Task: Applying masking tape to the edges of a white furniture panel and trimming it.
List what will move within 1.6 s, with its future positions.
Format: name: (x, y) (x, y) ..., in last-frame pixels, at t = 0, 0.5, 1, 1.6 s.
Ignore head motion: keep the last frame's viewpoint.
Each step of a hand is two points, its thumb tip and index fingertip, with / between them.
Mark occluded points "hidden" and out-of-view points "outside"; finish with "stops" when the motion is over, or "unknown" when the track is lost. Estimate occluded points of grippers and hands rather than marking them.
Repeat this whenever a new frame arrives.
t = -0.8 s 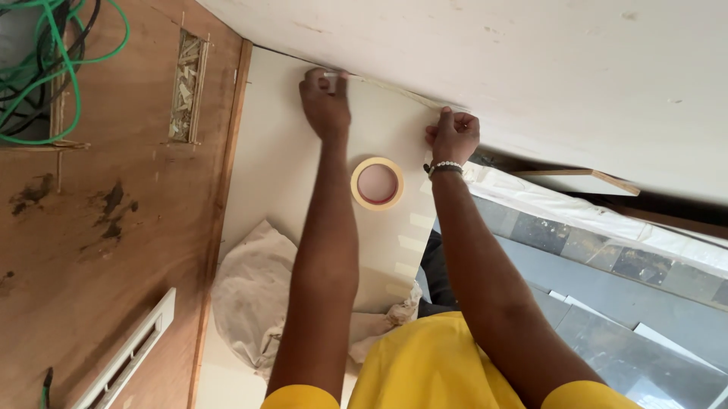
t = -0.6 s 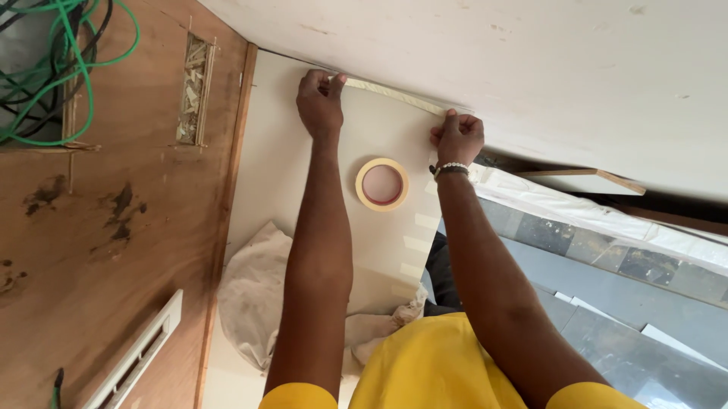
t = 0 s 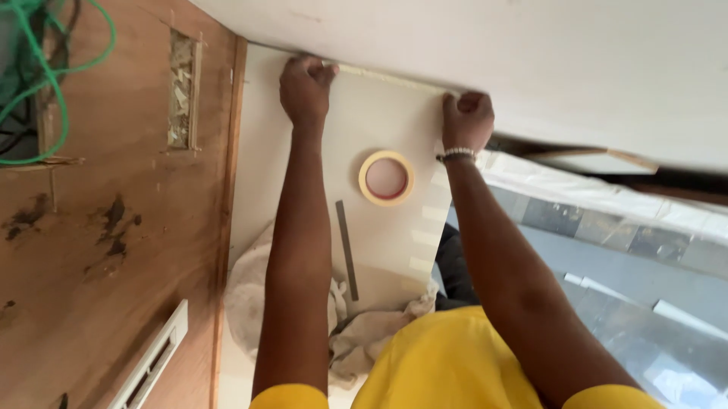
left hand: (338, 68)/(322, 67) (334, 61)/(322, 66) (329, 65)/(318, 67) (343, 84)/(347, 89)
right hand: (449, 93)/(463, 99) (452, 102)/(461, 98) (409, 100)/(412, 84) (383, 92)/(383, 87)

